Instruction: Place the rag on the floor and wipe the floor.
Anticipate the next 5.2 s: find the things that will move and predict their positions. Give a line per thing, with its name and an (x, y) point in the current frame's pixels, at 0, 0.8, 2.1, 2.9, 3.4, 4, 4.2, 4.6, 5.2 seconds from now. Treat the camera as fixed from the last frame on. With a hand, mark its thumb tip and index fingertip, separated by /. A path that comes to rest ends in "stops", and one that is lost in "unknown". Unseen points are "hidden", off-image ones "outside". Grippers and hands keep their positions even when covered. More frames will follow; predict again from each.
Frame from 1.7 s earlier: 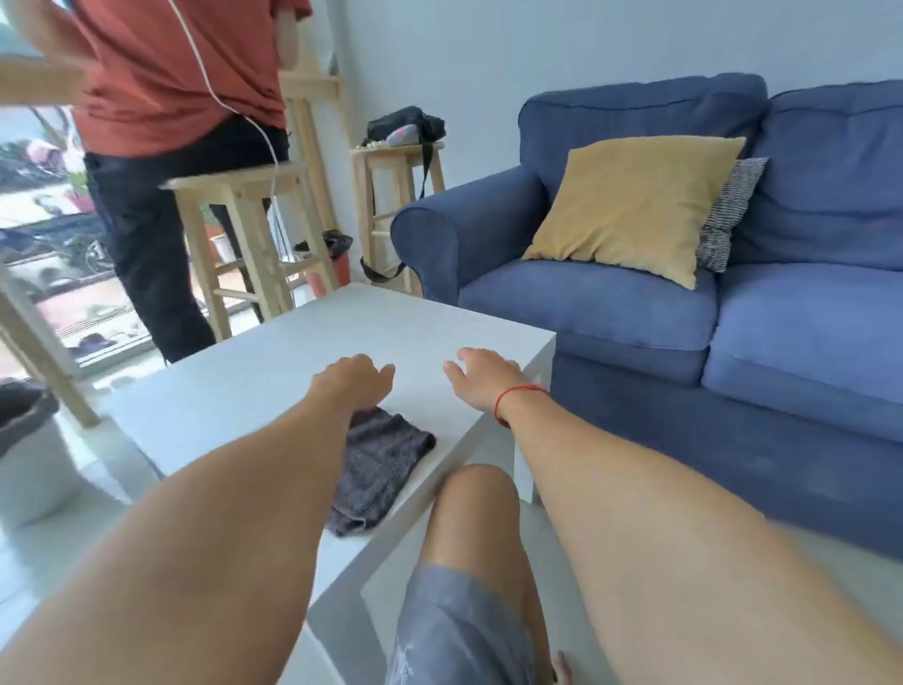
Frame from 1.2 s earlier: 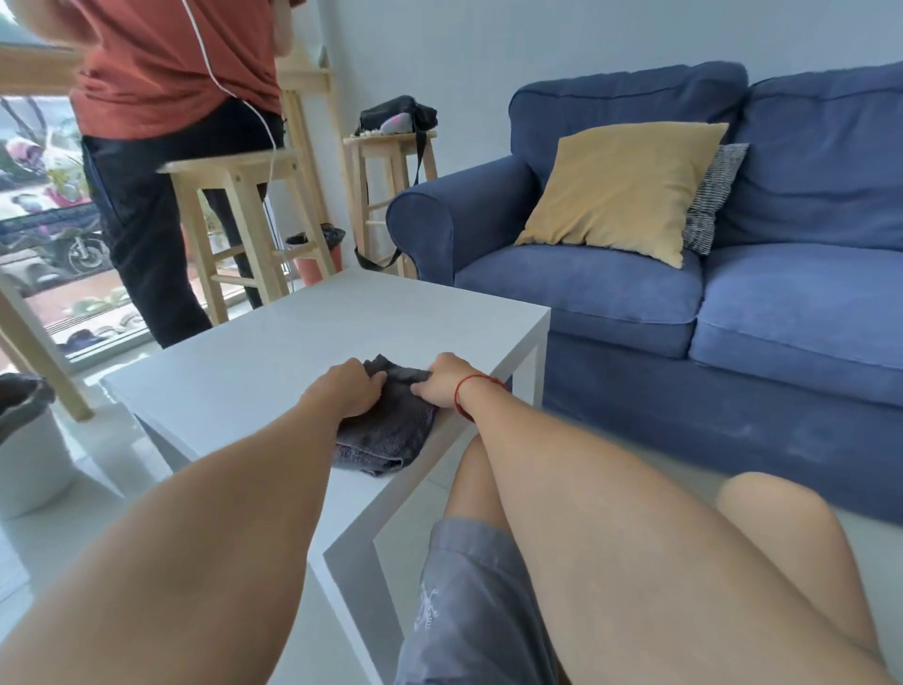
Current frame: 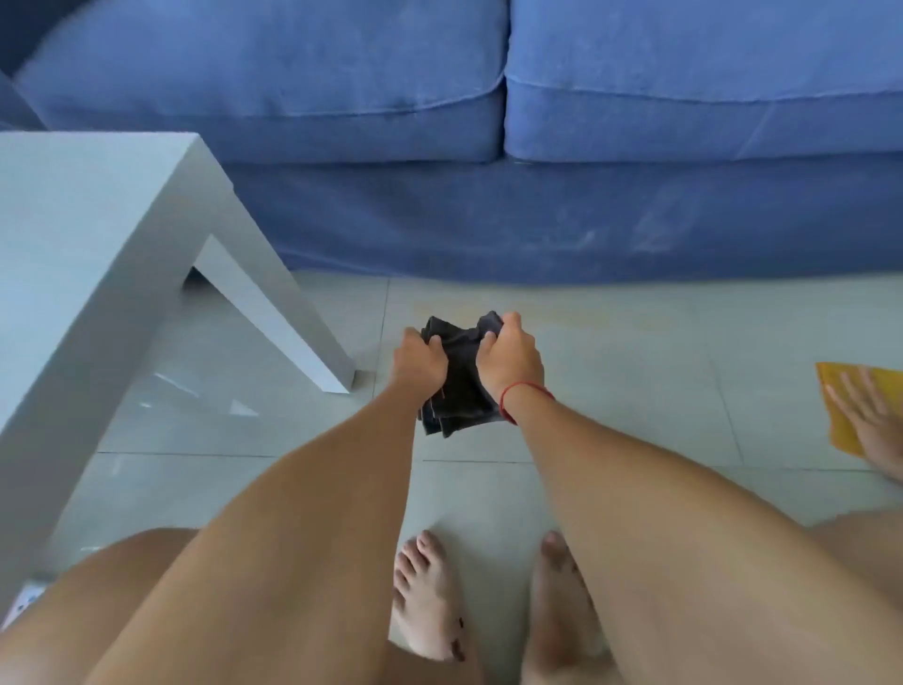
dark gray folded rag: (461, 374) (482, 368) (440, 321) (455, 340) (487, 370) (558, 328) (516, 325) (582, 369) (518, 354)
left hand: (434, 335)/(423, 345) (407, 352)/(390, 328) (400, 352)/(383, 329) (400, 353)/(384, 329) (410, 346)/(394, 322) (467, 342)/(457, 318) stops
right hand: (494, 331)/(500, 328) (458, 363)/(466, 343) (413, 321)/(410, 301) (428, 335)/(430, 314) (465, 367)/(464, 345) (532, 312)/(547, 294) (489, 320)/(493, 301) (557, 361)/(560, 341) (496, 351)/(495, 331)

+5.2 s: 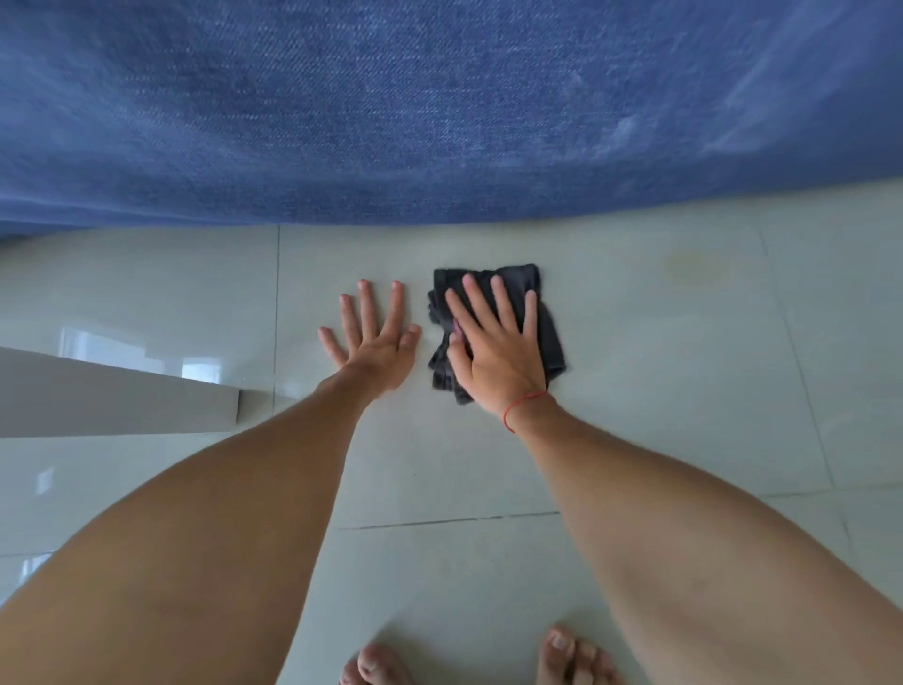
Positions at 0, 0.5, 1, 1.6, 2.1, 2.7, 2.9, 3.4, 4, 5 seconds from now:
dark gray folded rag: (494, 331) (701, 358) (566, 317) (721, 291) (471, 313) (660, 355) (574, 313) (497, 373) (373, 352) (425, 493)
left hand: (412, 324)/(398, 283) (509, 325)/(481, 279) (498, 317)/(487, 274) (492, 317)/(483, 275) (373, 334)/(358, 292) (371, 361)/(341, 324) (371, 361)/(341, 322) (328, 378)/(299, 338) (314, 389)/(285, 347) (330, 465)/(311, 416)
right hand: (459, 338)/(456, 301) (671, 343)/(697, 310) (530, 320)/(528, 285) (681, 276)/(711, 246) (434, 326)/(430, 291) (623, 335)/(651, 304) (529, 302)/(554, 269) (473, 386)/(463, 347) (333, 373)/(332, 335) (391, 518)/(384, 469)

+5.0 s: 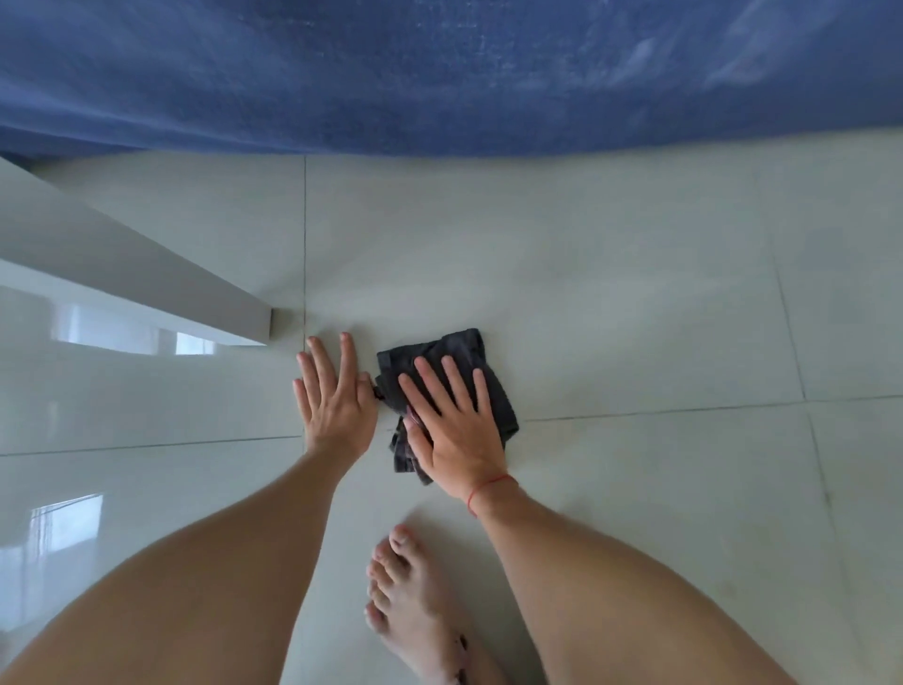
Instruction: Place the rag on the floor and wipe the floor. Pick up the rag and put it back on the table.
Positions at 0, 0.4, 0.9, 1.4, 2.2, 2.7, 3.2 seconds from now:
dark gray folded rag: (444, 401) (603, 381) (522, 352) (468, 345) (474, 382) (491, 325) hidden
left hand: (358, 375)/(339, 331) (360, 371)/(340, 329) (358, 371)/(339, 329) (357, 362)/(341, 327) (466, 373)/(423, 367) (469, 271)/(448, 297) unknown
right hand: (414, 421)/(407, 380) (565, 381)/(584, 347) (492, 354)/(496, 319) (426, 346)/(439, 310) (494, 369)/(512, 373) (553, 263)/(566, 248) unknown

